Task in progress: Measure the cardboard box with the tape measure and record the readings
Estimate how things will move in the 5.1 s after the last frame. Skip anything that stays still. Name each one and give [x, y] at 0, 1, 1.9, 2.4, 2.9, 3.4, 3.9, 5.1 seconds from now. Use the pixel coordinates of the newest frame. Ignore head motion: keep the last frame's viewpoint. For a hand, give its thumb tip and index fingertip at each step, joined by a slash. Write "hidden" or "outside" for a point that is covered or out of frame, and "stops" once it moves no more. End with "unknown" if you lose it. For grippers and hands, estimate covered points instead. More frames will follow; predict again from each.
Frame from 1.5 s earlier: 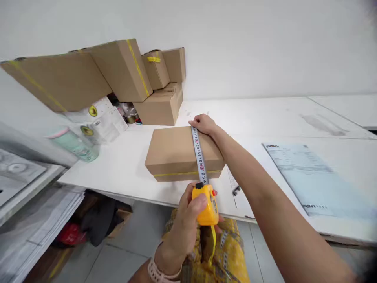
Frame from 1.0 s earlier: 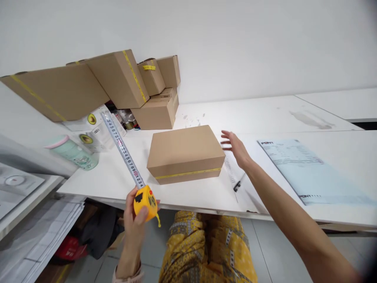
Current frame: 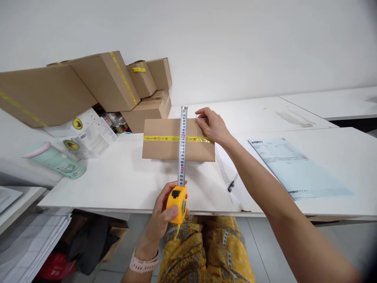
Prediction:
yellow tape measure: [177, 204] [184, 206] [174, 205] [171, 248] [189, 268] [198, 250] hidden [154, 143]
cardboard box with yellow tape stripe: [178, 140] [178, 138] [178, 139] [172, 154] [175, 152] stops
black and clear pen: [233, 182] [233, 182] [233, 182] [233, 182] [233, 182] [233, 182] [233, 182] [254, 172]
left hand: [179, 207]/[182, 186] [184, 206]/[186, 188] [172, 207]/[178, 188] [160, 271]/[179, 222] outside/[193, 240] [196, 268]/[192, 211] unknown
right hand: [198, 120]/[195, 116] [193, 122]/[184, 116] [193, 123]/[185, 115] [187, 163]/[184, 152] [274, 179]/[259, 172] [240, 220]/[233, 214] [248, 172]/[240, 171] [231, 176]/[234, 178]

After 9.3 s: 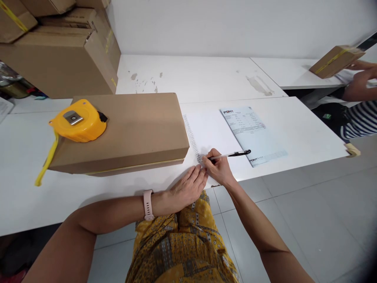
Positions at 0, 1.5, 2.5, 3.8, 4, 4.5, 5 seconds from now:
black and clear pen: [228, 155] [228, 154] [228, 153] [228, 154] [228, 153] [221, 165] [202, 164]
left hand: [201, 185]/[208, 173] [201, 186]/[206, 173] [201, 185]/[206, 173] [201, 185]/[207, 174] [201, 185]/[207, 174] [200, 189]/[207, 175] [97, 130]/[58, 105]
right hand: [202, 158]/[208, 163] [203, 157]/[209, 161] [203, 157]/[209, 161] [204, 157]/[211, 161] [205, 157]/[210, 161] [217, 149]/[212, 145] [223, 152]/[222, 138]

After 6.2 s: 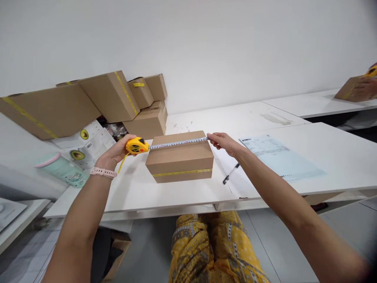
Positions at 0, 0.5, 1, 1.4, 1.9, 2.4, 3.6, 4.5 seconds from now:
yellow tape measure: [137, 146] [136, 148] [134, 151] [137, 150] [136, 149] [166, 213] [185, 211] [141, 191]
left hand: [138, 137]/[140, 143] [137, 140]/[138, 145] [134, 141]/[135, 147] [137, 141]/[138, 146] [138, 142]/[139, 147] [162, 196]/[172, 184] [178, 200]/[184, 186] [144, 188]/[145, 171]
right hand: [205, 135]/[214, 142] [205, 137]/[212, 143] [200, 137]/[203, 139] [201, 138]/[202, 142] [202, 138]/[207, 147] [193, 123]/[193, 130] [188, 117]/[189, 126] [201, 129]/[205, 131]

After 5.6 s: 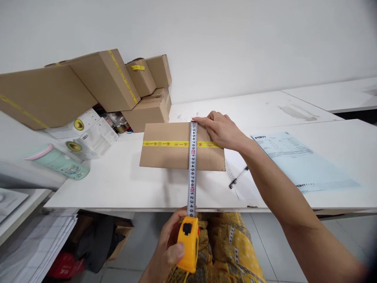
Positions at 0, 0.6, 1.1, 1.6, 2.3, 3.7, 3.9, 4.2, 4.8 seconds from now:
yellow tape measure: [188, 244] [187, 245] [172, 240] [164, 251] [180, 268] [157, 152] stops
cardboard box with yellow tape stripe: [182, 146] [182, 147] [181, 147] [182, 148] [174, 158] stops
black and clear pen: [238, 177] [238, 177] [238, 177] [238, 177] [238, 177] [264, 168] [274, 170] [264, 177] [261, 175]
left hand: [182, 243]/[192, 216] [178, 247]/[190, 217] [159, 241]/[179, 215] [142, 263]/[169, 220] outside/[186, 240] [169, 154]/[155, 139] [190, 178]/[184, 163] [242, 219]/[242, 194] [235, 203]/[239, 192]
right hand: [205, 125]/[192, 119] [200, 127]/[191, 121] [201, 129]/[191, 122] [197, 131]/[196, 122] [231, 170]/[222, 159] [256, 168]/[256, 170] [252, 170]/[249, 170] [240, 173]/[243, 178] [236, 174]/[242, 179]

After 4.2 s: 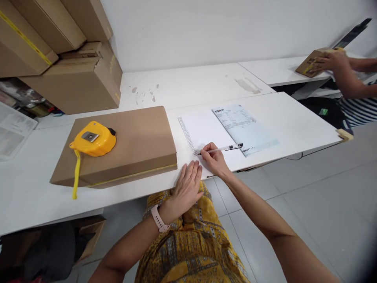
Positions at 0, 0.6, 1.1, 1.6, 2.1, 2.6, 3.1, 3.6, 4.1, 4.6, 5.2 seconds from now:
left hand: [204, 189]/[203, 168] [197, 177]/[201, 166] stops

